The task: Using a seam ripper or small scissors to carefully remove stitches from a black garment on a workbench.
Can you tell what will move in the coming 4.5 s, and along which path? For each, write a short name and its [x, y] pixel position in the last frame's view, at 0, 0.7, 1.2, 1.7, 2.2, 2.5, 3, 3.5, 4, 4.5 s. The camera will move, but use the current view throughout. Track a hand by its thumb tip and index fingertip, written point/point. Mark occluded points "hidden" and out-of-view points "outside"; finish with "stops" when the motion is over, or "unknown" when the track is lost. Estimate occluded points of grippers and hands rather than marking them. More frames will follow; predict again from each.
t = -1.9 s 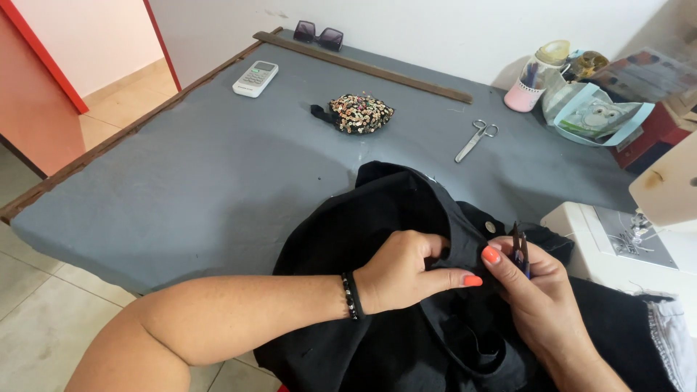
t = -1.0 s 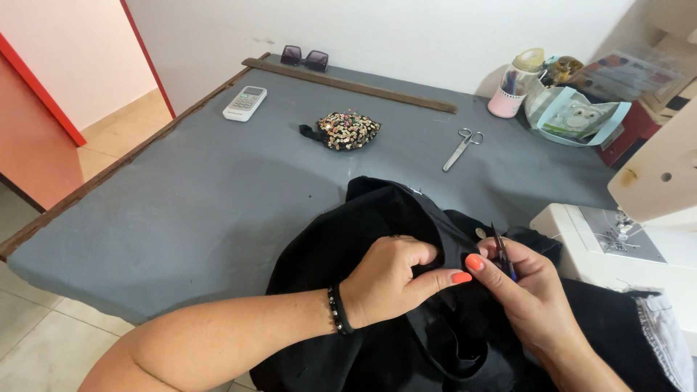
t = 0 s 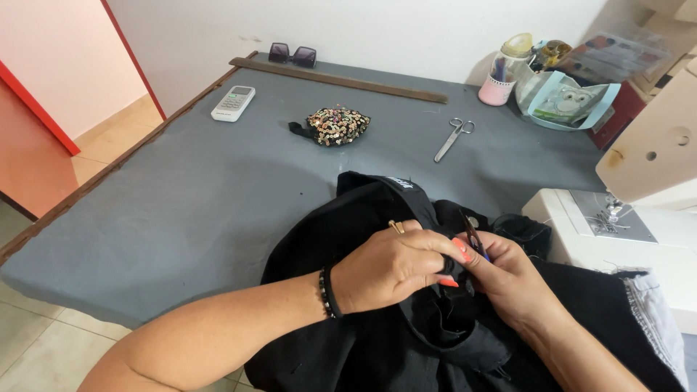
black trousers: [419, 302] [402, 291] [403, 292] stops
blue-handled thread snips: [475, 240] [469, 261] [469, 261] [463, 262] [461, 264] [458, 262] [452, 259] [451, 259] [467, 262] [454, 258]
left hand: [454, 275]/[420, 278] [433, 256]/[388, 261] [434, 258]/[390, 263] [435, 261]/[404, 269] [435, 262]/[413, 270] [437, 263]/[416, 269] [436, 258]/[405, 268] [434, 256]/[409, 266] [434, 250]/[388, 256] [436, 255]/[392, 263]
right hand: [460, 244]/[450, 251] [489, 266]/[475, 282] [483, 266]/[474, 273] [472, 266]/[471, 279] [469, 271]/[470, 278] [469, 270]/[468, 273] [461, 264]/[462, 276] [462, 266]/[463, 275] [484, 263]/[480, 268] [463, 268]/[465, 269]

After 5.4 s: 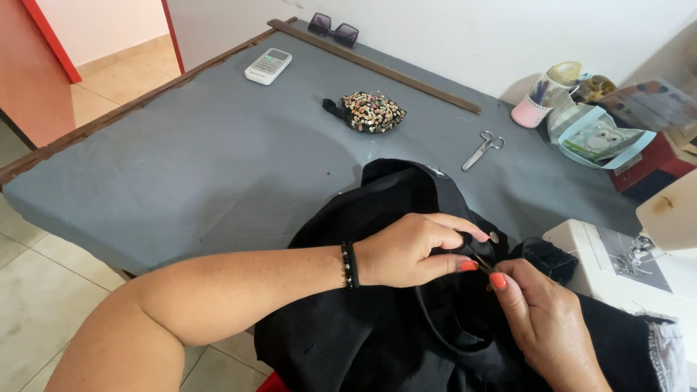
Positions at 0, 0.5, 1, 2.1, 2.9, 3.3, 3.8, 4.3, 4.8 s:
blue-handled thread snips: [487, 268] [484, 267] [479, 266] [480, 261] [560, 260] [529, 250] [522, 251] [521, 246] [531, 251]
left hand: [472, 265]/[424, 258] [468, 261]/[431, 264] [449, 257]/[424, 267] [455, 255]/[427, 263] [473, 261]/[455, 255] [480, 272]/[433, 268] [479, 275]/[431, 270] [473, 265]/[463, 263] [475, 266]/[444, 264]
right hand: [498, 278]/[496, 280] [496, 275]/[489, 283] [487, 275]/[484, 292] [486, 273]/[486, 278] [528, 254]/[523, 255] [486, 258]/[489, 232] [490, 247]/[495, 257] [494, 242]/[492, 255] [531, 252]/[508, 267]

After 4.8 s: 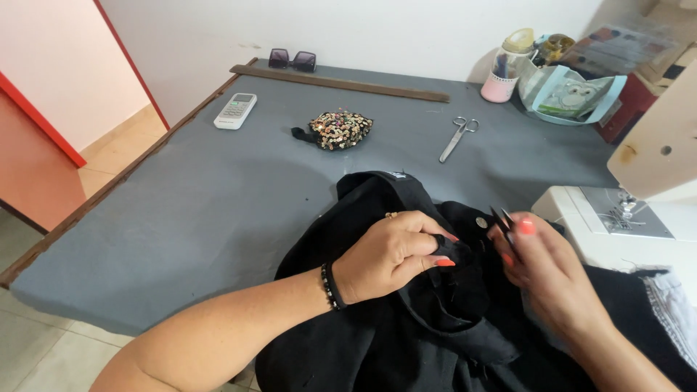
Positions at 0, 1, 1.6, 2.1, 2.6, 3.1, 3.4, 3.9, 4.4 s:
blue-handled thread snips: [506, 231] [468, 265] [470, 265] [468, 263] [473, 264] [474, 263] [475, 268] [470, 262] [481, 259]
left hand: [449, 260]/[421, 265] [447, 265]/[431, 272] [449, 269]/[431, 274] [439, 256]/[415, 269] [445, 262]/[452, 260] [439, 267]/[434, 270] [439, 268]/[443, 267] [440, 268]/[453, 261] [434, 267]/[436, 266]
right hand: [505, 233]/[490, 252] [478, 272]/[477, 280] [472, 269]/[489, 301] [481, 263]/[470, 289] [484, 258]/[475, 288] [481, 272]/[492, 277] [480, 262]/[478, 288] [476, 267]/[480, 276] [484, 261]/[481, 268]

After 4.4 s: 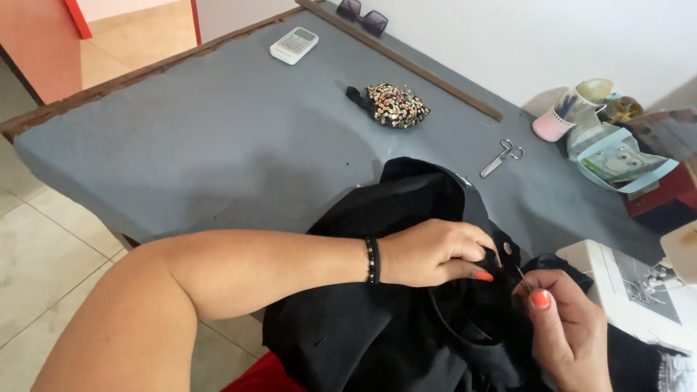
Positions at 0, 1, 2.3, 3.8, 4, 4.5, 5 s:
black trousers: [443, 302] [447, 302] [465, 307] [469, 314] [470, 313] [474, 305] [475, 299]
blue-handled thread snips: [527, 285] [512, 284] [551, 269] [545, 268] [531, 261] [586, 262] [510, 309]
left hand: [485, 277]/[479, 276] [489, 273]/[468, 274] [509, 286]/[486, 282] [506, 293]/[486, 290] [509, 302]/[485, 295] [502, 293]/[487, 290] [502, 284]/[477, 286]
right hand: [536, 289]/[520, 293] [524, 286]/[508, 308] [526, 266]/[495, 242] [516, 269]/[511, 260] [505, 263]/[498, 258] [556, 274]/[541, 247] [529, 323]/[497, 326]

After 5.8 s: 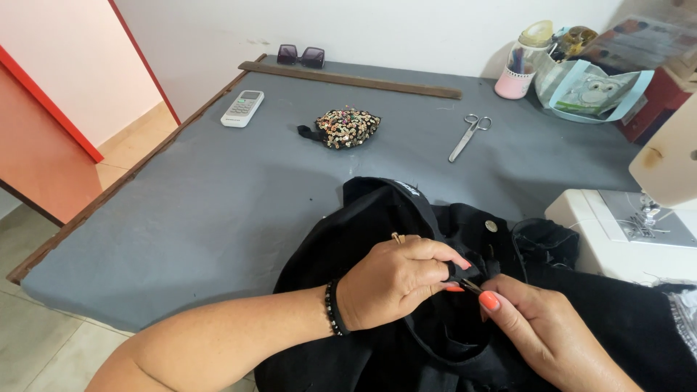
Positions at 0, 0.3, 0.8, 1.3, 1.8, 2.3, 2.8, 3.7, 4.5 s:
right hand: [486, 296]/[490, 326] [481, 294]/[495, 326] [482, 295]/[502, 328] [484, 297]/[488, 319] [490, 293]/[504, 324] [485, 306]/[488, 314] stops

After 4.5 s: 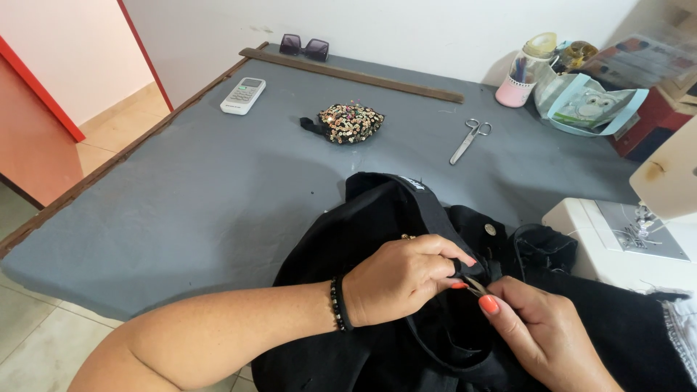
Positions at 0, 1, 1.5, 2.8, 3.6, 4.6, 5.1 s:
black trousers: [428, 305] [428, 305] [431, 309] [437, 315] [446, 313] [437, 304] [434, 306]
blue-handled thread snips: [478, 289] [477, 287] [497, 253] [496, 269] [496, 235] [487, 296] [486, 292]
left hand: [458, 282]/[453, 285] [457, 285]/[453, 286] [462, 278]/[448, 269] [470, 290]/[418, 287] [469, 295]/[443, 300] [463, 271]/[439, 279] [460, 270]/[442, 280]
right hand: [487, 299]/[488, 318] [486, 299]/[498, 322] [484, 252]/[457, 230] [486, 272]/[476, 263] [471, 248]/[483, 236] [500, 310]/[492, 308] [499, 303]/[490, 309]

